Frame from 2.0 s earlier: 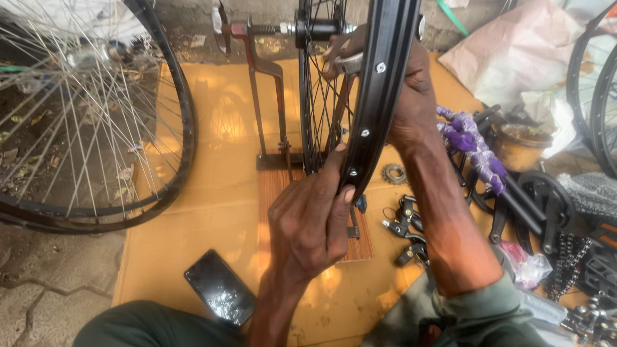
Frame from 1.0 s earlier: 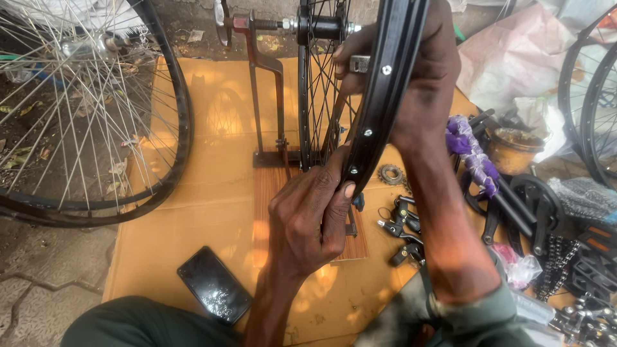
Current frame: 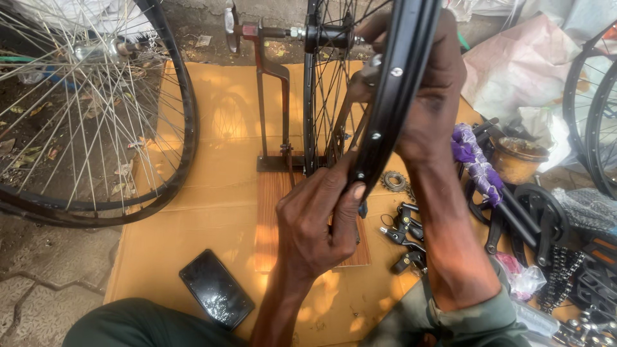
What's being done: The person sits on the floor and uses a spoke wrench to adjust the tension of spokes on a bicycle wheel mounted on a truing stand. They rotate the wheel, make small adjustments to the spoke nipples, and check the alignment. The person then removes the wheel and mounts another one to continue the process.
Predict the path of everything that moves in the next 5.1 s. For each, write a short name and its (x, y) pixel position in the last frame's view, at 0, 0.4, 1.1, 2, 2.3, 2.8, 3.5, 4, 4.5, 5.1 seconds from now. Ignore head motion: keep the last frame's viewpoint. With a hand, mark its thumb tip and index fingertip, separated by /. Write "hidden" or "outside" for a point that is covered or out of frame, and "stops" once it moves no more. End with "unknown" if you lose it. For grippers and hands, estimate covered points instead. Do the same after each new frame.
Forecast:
round silver spoke wrench: (373, 66) (370, 49) (373, 76) (376, 59) (377, 53) (383, 36) hidden hidden (378, 65) (377, 64)
left hand: (355, 180)/(355, 150) (358, 179)/(355, 148) (357, 178)/(353, 146) (360, 178)/(346, 138) (360, 174)/(358, 145) (362, 170)/(362, 141) (362, 171)/(344, 132) (357, 182)/(356, 153) (357, 180)/(357, 153) (368, 169)/(343, 129)
right hand: (355, 75)/(386, 37) (368, 57)/(388, 51) (378, 59)/(371, 36) (392, 56)/(405, 37) (408, 40)/(379, 36) (364, 38)/(399, 49) (392, 66)/(412, 43) (376, 76)/(365, 58) (349, 66)/(386, 70) (397, 53)/(425, 22)

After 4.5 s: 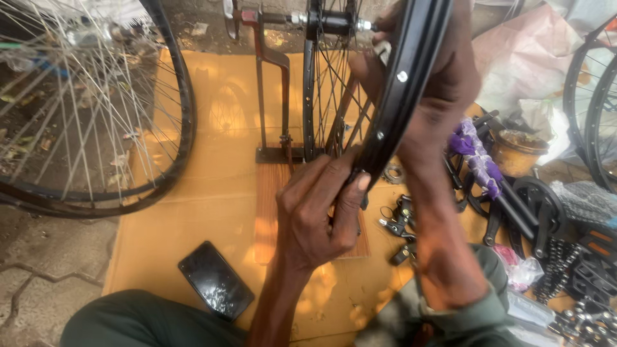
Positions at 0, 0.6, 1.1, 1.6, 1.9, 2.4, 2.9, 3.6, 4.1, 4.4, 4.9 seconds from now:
black spoked bicycle wheel with black hub: (366, 87) (363, 84) (366, 83) (366, 86) (363, 114) (355, 140) (370, 140) (375, 134) (383, 132) (391, 129) (395, 126)
round silver spoke wrench: (383, 52) (382, 51) (381, 51) (382, 42) (386, 137) (389, 200) (367, 220) (363, 223) (366, 224) (371, 223) (379, 219)
left hand: (358, 171)/(359, 144) (371, 159)/(346, 119) (367, 160)/(367, 144) (366, 164)/(367, 153) (335, 191)/(339, 168) (279, 138)/(299, 139) (360, 159)/(334, 152) (380, 165)/(340, 171) (383, 168)/(345, 172) (383, 166)/(347, 172) (386, 160)/(364, 159)
right hand: (353, 53)/(391, 57) (402, 40)/(431, 8) (397, 27)/(379, 17) (366, 45)/(403, 51) (399, 83)/(415, 81) (381, 202)/(392, 205) (361, 224)/(366, 225) (361, 228)/(364, 225) (361, 230)/(364, 225) (361, 228)/(366, 225) (362, 224)/(367, 223)

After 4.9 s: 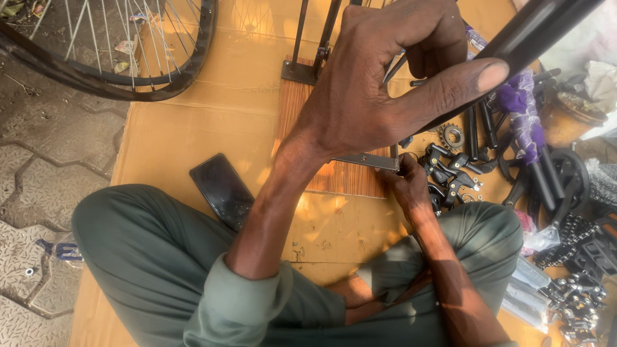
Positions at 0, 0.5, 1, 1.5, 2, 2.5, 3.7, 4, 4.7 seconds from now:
black spoked bicycle wheel with black hub: (501, 43) (499, 47) (497, 48) (504, 38) (440, 62) stops
round silver spoke wrench: (398, 166) (399, 166) (398, 167) (396, 168) (377, 168) (375, 169) (371, 175) stops
left hand: (505, 76)/(453, 79) (501, 82)/(448, 88) (483, 92)/(442, 94) (489, 80)/(483, 8) (347, 84)/(347, 104) (311, 83)/(329, 99) (321, 87)/(332, 97) (320, 84)/(334, 93) (280, 101)/(295, 149)
right hand: (379, 168)/(384, 168) (379, 167)/(383, 168) (380, 169)/(383, 168) (378, 171)/(383, 168) (372, 173)/(376, 170) (369, 172)/(375, 171) (403, 155)/(399, 138) (430, 141)/(408, 123) (424, 147)/(412, 128)

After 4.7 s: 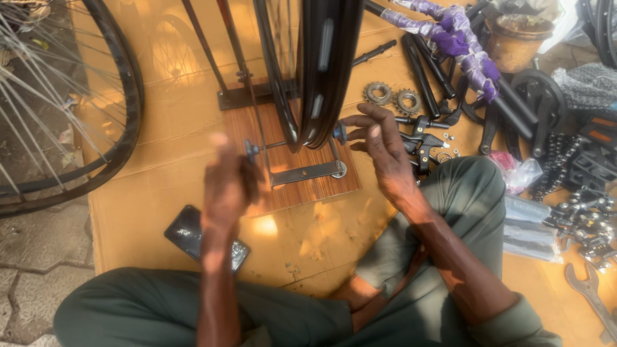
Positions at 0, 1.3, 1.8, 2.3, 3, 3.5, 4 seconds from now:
left hand: (217, 137)/(257, 171) (193, 148)/(235, 189) (181, 151)/(228, 195) (199, 115)/(231, 115) (214, 94)/(251, 104) (318, 135)/(292, 131) (315, 132)/(295, 132)
right hand: (374, 127)/(360, 110) (367, 130)/(354, 112) (382, 124)/(357, 118) (344, 145)/(339, 130) (364, 133)/(350, 125) (329, 181)/(334, 158) (329, 183)/(333, 167)

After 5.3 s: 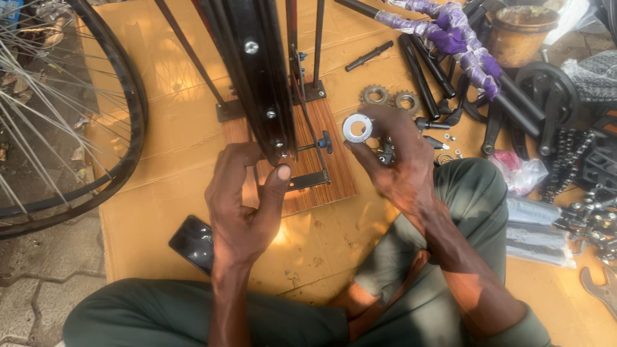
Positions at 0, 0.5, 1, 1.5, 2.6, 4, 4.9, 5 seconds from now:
black spoked bicycle wheel with black hub: (258, 72) (246, 76) (275, 51) (287, 1) (303, 23) (292, 21) (294, 29) (294, 17)
round silver spoke wrench: (358, 128) (348, 134) (315, 102) hidden hidden outside hidden hidden
left hand: (286, 168)/(275, 153) (283, 166)/(277, 160) (294, 159)/(275, 134) (325, 43)/outside outside (279, 3)/outside (333, 109)/(260, 55) (343, 90)/(253, 24)
right hand: (349, 146)/(366, 116) (340, 154)/(350, 120) (320, 128)/(318, 80) (296, 15)/outside outside outside outside outside

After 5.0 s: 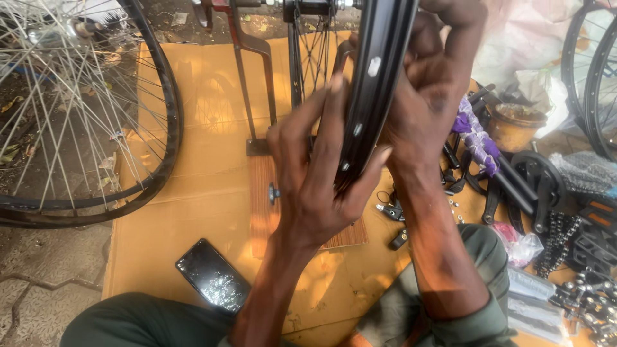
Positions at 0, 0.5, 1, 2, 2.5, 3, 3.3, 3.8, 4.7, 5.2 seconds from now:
black spoked bicycle wheel with black hub: (352, 87) (358, 80) (360, 80) (328, 128) (328, 128) (328, 128) (328, 128) (328, 128) (325, 128) (321, 127)
round silver spoke wrench: hidden hidden hidden (382, 176) (371, 184) (367, 187) (367, 187) (365, 190) stops
left hand: (383, 148)/(332, 89) (414, 106)/(347, 15) (415, 94)/(352, 20) (265, 157)/(281, 155) (297, 176)/(298, 152) (312, 190)/(302, 163) (318, 191)/(303, 173) (330, 193)/(309, 192) (325, 203)/(305, 194) (321, 196)/(311, 189)
right hand: (368, 46)/(400, 19) (375, 22)/(353, 16) (391, 27)/(399, 7) (376, 179)/(382, 181) (366, 188)/(370, 191) (360, 191)/(366, 195) (361, 192)/(367, 195) (359, 194)/(365, 197) stops

